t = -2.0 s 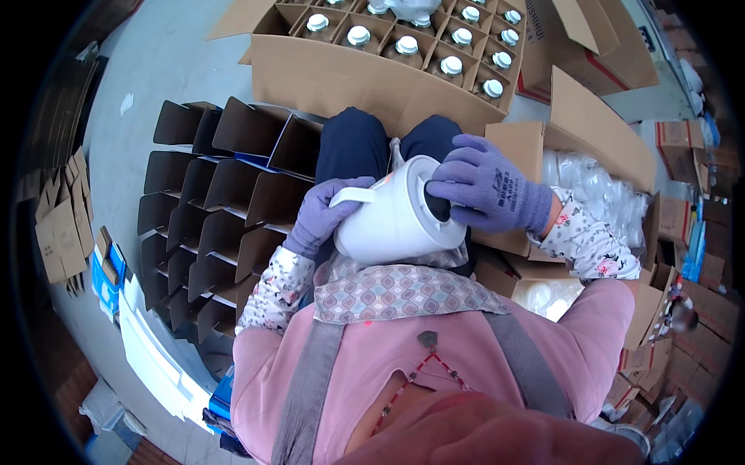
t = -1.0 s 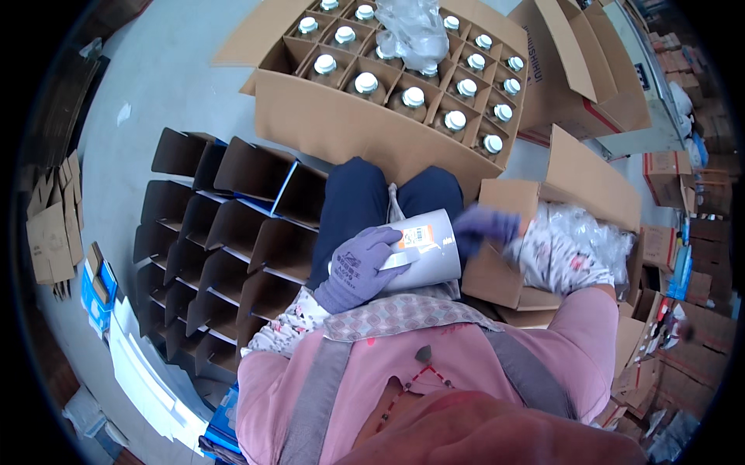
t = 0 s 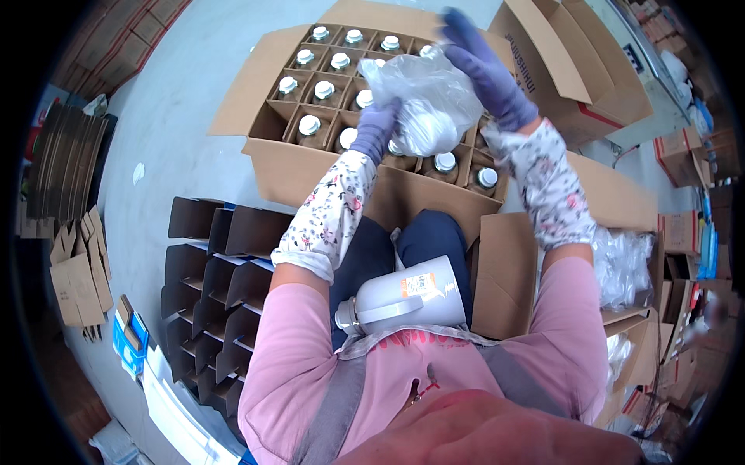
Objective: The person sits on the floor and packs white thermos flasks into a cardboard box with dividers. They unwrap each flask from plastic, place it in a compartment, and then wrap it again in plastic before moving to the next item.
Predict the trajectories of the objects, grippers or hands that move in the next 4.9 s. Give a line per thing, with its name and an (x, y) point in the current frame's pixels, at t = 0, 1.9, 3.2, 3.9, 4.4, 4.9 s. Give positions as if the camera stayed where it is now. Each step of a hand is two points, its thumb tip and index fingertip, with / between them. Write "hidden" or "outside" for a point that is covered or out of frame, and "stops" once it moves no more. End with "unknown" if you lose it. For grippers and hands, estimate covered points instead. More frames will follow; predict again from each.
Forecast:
white thermos flask: (405, 299) (374, 277) (399, 291) (401, 281) (401, 281) (403, 288)
clear plastic bag: (421, 99) (301, 299) (319, 249) (373, 107) (379, 182) (381, 185)
white thermos cup lid: (426, 128) (413, 330) (402, 338) (402, 339) stops
left hand: (401, 98)/(396, 94) (351, 314)/(339, 290) (281, 207)/(286, 189) (287, 101)/(269, 90) (327, 190)/(323, 164) (362, 191)/(358, 188)
right hand: (453, 52)/(460, 30) (421, 346)/(408, 278) (425, 237)/(418, 230) (399, 94)/(403, 84) (443, 193)/(435, 171) (429, 204)/(438, 177)

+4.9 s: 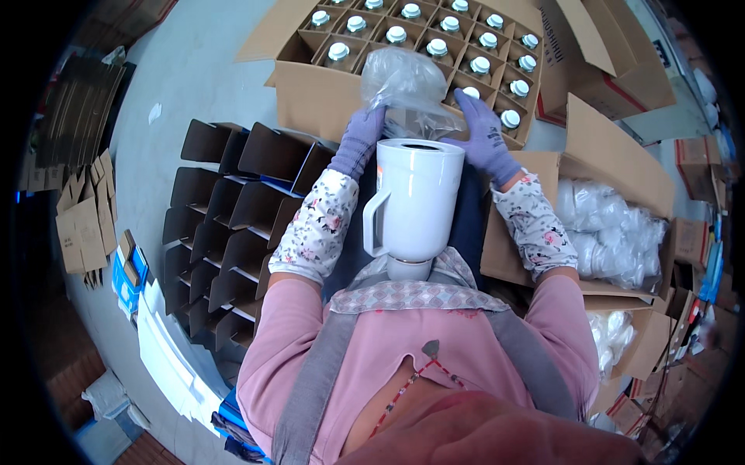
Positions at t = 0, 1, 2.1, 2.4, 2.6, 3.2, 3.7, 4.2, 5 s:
white thermos flask: (417, 202) (403, 217) (284, 181) (319, 176) (316, 179) (333, 178) (327, 173) stops
clear plastic bag: (405, 93) (409, 217) (282, 184) (322, 178) (318, 180) (333, 172) (323, 168) stops
white thermos cup lid: (409, 269) hidden (270, 179) (306, 176) (313, 178) (334, 179) stops
white thermos flask: hidden hidden hidden hidden hidden (563, 206) (555, 196) (587, 206) (534, 215)
clear plastic bag: hidden hidden hidden hidden hidden (565, 205) (558, 196) (590, 206) (546, 207)
left hand: (383, 111)/(378, 112) (349, 313)/(349, 292) (334, 217)/(332, 208) (334, 217)/(332, 206) (333, 214)/(330, 203) (343, 187)/(341, 174) (446, 185)/(456, 164) (560, 204)/(577, 188) (552, 144)/(529, 75)
right hand: (449, 127)/(459, 103) (430, 234)/(413, 228) (313, 171)/(311, 161) (334, 176)/(333, 165) (344, 171)/(347, 162) (597, 199)/(605, 202) (563, 207)/(578, 196) (601, 223)/(609, 222) (565, 216)/(561, 202)

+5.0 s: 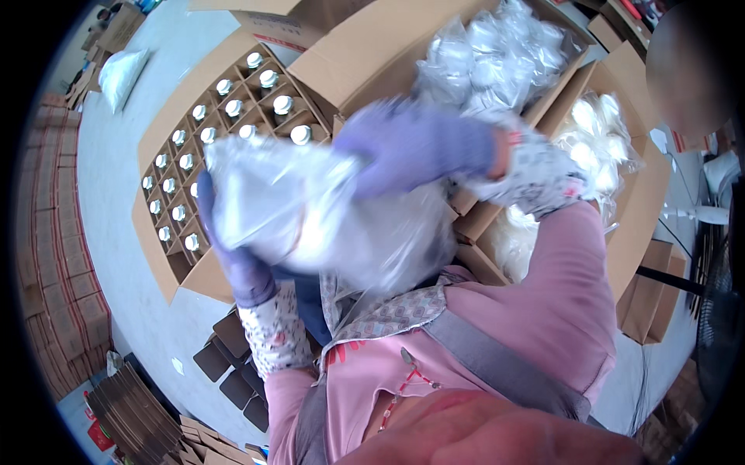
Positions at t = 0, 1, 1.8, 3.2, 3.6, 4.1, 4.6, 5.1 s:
white thermos flask: (343, 221) (292, 291) (289, 289) (349, 281) stops
clear plastic bag: (332, 215) (184, 147) (170, 186) (160, 190) stops
white thermos cup lid: (247, 192) (241, 240) (208, 172) (193, 168) stops
white thermos base with black plug: hidden hidden hidden (261, 242) (249, 203) (243, 170) (248, 133) (238, 133)
silver glass flask liner: (194, 243) (194, 243) (194, 243) (194, 243) (194, 243) (194, 243) (197, 242) (174, 257)
left hand: (240, 218)/(207, 170) (214, 257)/(209, 246) (238, 267)/(235, 251) (262, 281)/(231, 258) (246, 248)/(225, 215) (238, 198)/(233, 171) (203, 227)/(193, 223) (193, 278)/(151, 285)
right hand: (353, 197)/(357, 171) (210, 153)/(219, 127) (172, 178)/(161, 169) (275, 297)/(210, 266) (218, 197)/(204, 208) (232, 153)/(231, 149) (236, 117)/(232, 96) (194, 191)/(194, 188)

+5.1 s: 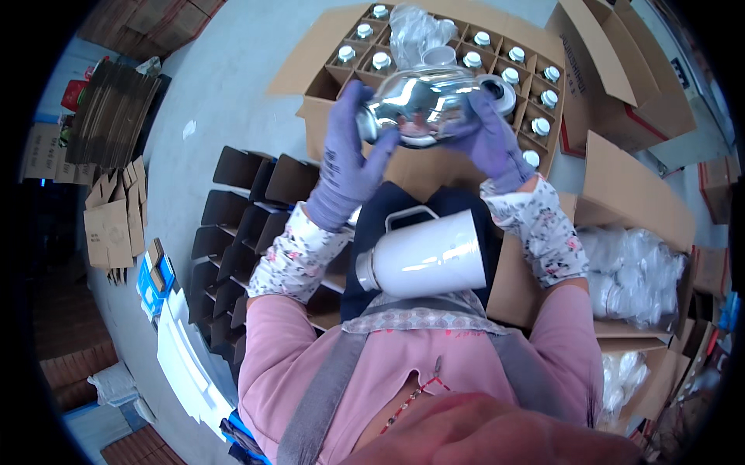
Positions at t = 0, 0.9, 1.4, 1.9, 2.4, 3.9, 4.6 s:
white thermos flask: (426, 256) (444, 290) (477, 311) (451, 286) (440, 275) (434, 294) (437, 288)
white thermos base with black plug: (495, 94) (495, 94) (495, 94) (495, 94) (502, 100) (464, 300) (456, 287)
silver glass flask liner: (421, 107) (442, 274) (444, 320) (431, 292) hidden hidden hidden
left hand: (393, 135)/(357, 82) (413, 272)/(431, 258) (447, 290)/(458, 277) (412, 281)/(431, 252) (415, 240)/(430, 219) (407, 273)/(411, 266) (410, 306)/(412, 278)
right hand: (479, 97)/(463, 88) (481, 314)/(474, 279) (489, 296)/(483, 274) (487, 269)/(479, 256) (513, 96)/(519, 96) (468, 337)/(454, 274) (452, 288)/(443, 238)

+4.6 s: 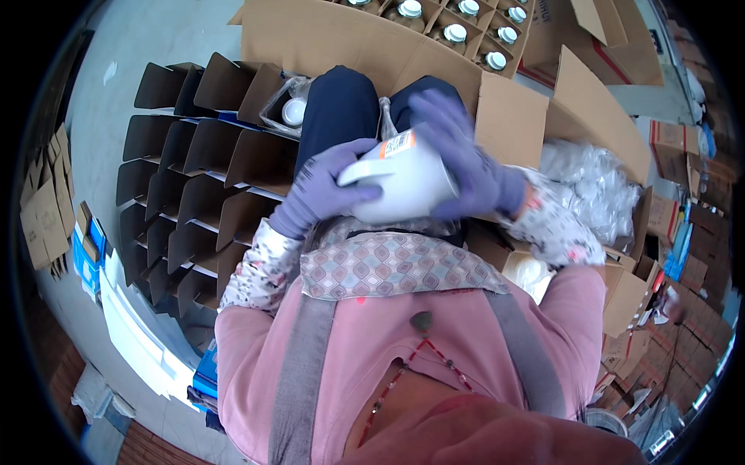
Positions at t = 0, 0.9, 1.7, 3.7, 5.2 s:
white thermos flask: (398, 180) (387, 175) (404, 157) (348, 85) (386, 121)
clear plastic bag: outside outside outside outside (395, 111)
white thermos cup lid: outside outside outside (392, 156) (393, 190)
white thermos base with black plug: (440, 163) (419, 161) (450, 152) (322, 36) (381, 65)
left hand: (379, 193)/(377, 162) (340, 177)/(346, 151) (391, 174)/(376, 146) (322, 107)/(323, 120) (327, 159)/(333, 147)
right hand: (439, 161)/(424, 106) (439, 170)/(427, 145) (440, 137)/(446, 156) (416, 23)/(400, 10) (445, 209)/(443, 199)

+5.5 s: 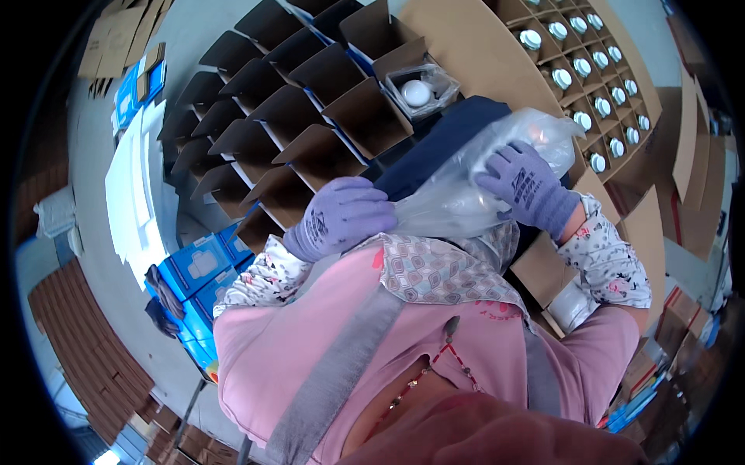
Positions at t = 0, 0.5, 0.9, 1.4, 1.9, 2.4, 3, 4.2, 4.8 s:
white thermos flask: (495, 177) (377, 102) (366, 125) (378, 129) stops
clear plastic bag: (483, 183) (391, 87) (369, 124) (377, 124) (377, 124) (377, 124) (377, 124) (377, 124) hidden
white thermos cup lid: (442, 140) (399, 59) (352, 117) (379, 130) stops
white thermos flask: hidden hidden hidden hidden (565, 304) (574, 306) (543, 184) (513, 121) (507, 133)
clear plastic bag: hidden hidden hidden hidden (568, 307) (578, 309) (578, 155) (596, 64) (630, 101)
white thermos base with black plug: hidden hidden hidden hidden hidden hidden (505, 237) (513, 177) (567, 192)
left hand: (377, 226)/(391, 214) (364, 160)/(359, 148) (362, 164)/(358, 151) (361, 156)/(358, 147) (561, 240)/(589, 260) (556, 244)/(582, 267) (569, 88)/(588, 115) (549, 67)/(561, 53) (441, 60)/(445, 39)
right hand: (511, 202)/(496, 181) (407, 114)/(404, 94) (393, 124)/(396, 115) (445, 147)/(447, 133) (588, 328)/(588, 323) (581, 314)/(587, 320) (602, 185)/(622, 161) (617, 82)/(625, 79) (567, 200)/(594, 151)

